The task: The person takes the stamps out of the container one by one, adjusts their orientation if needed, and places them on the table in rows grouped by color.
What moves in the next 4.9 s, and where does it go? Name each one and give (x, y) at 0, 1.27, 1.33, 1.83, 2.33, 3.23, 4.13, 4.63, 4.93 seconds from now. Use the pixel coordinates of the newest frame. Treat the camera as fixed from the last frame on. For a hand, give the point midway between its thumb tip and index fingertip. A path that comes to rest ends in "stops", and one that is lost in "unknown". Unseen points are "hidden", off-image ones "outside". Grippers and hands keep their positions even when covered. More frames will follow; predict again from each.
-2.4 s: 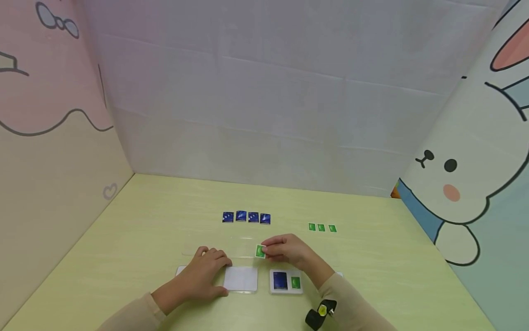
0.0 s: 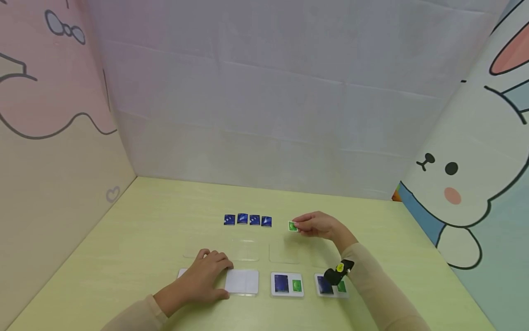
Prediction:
small green stamp: (293, 226) (303, 221) (303, 221) (301, 224) (302, 228) stops
right hand: (292, 225) (303, 219) (303, 219) (301, 222) (302, 224) stops

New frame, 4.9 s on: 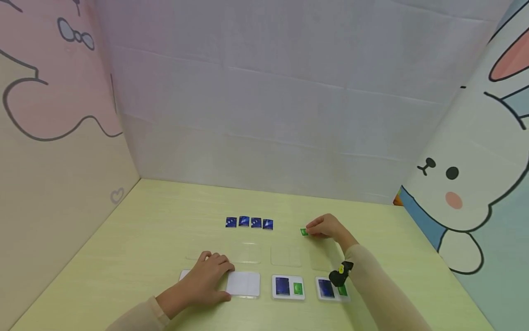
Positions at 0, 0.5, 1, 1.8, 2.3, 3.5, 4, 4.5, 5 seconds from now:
right hand: (305, 231) (307, 235) (307, 243) (301, 261) (301, 273) (297, 288) stops

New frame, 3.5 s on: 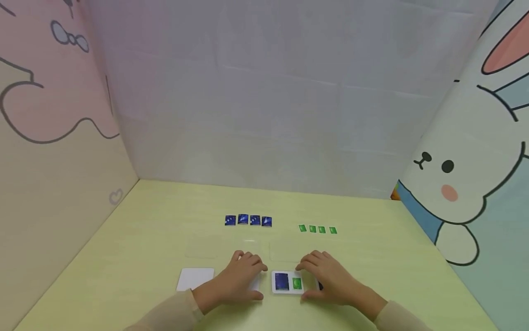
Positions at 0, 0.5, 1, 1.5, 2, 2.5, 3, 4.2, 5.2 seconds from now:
dark blue stamp: (282, 281) (282, 281) (282, 281) (282, 280) (281, 279) (278, 278) (278, 278) (279, 274) (276, 272)
left hand: (264, 283) (275, 282) (280, 280) (281, 278) (281, 278) (278, 278) (276, 279) (277, 270) (276, 265)

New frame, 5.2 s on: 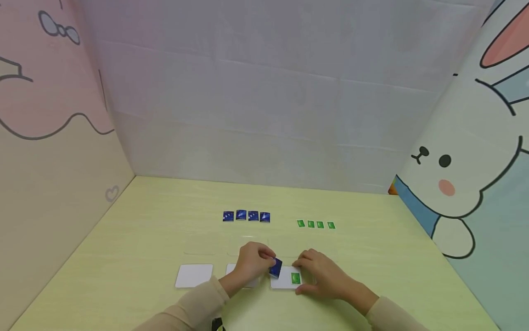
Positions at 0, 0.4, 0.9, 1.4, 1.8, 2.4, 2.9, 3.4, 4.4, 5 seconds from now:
dark blue stamp: (275, 268) (278, 265) (277, 264) (275, 263) (270, 262) (261, 256) (253, 248) (247, 242) (227, 220) (220, 213)
left hand: (274, 261) (275, 258) (273, 257) (271, 256) (268, 255) (260, 250) (251, 243) (244, 235) (221, 216) (216, 208)

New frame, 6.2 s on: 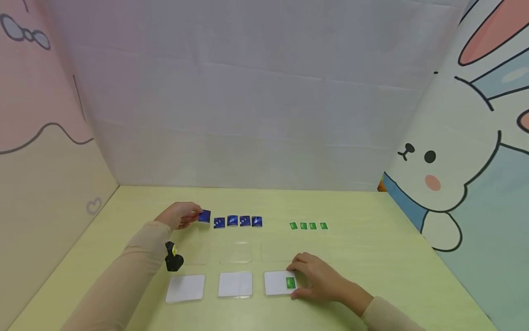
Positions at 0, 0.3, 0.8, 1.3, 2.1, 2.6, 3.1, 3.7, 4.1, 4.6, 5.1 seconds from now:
left hand: (200, 213) (199, 214) (199, 215) (200, 217) (198, 221) (200, 222) (199, 221) (201, 223) (208, 228) (215, 238) (227, 250)

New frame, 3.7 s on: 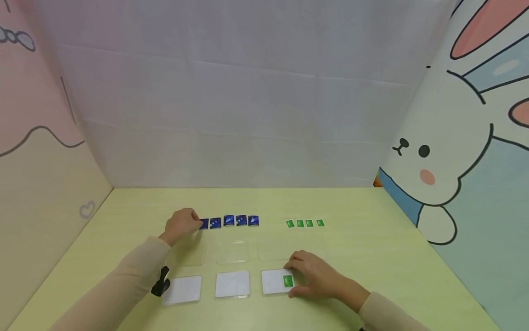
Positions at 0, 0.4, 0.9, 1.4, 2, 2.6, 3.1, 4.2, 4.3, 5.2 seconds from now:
left hand: (197, 224) (204, 229) (211, 238) (224, 251) (245, 263) (270, 273) (283, 276) (282, 275) (281, 274) (280, 266)

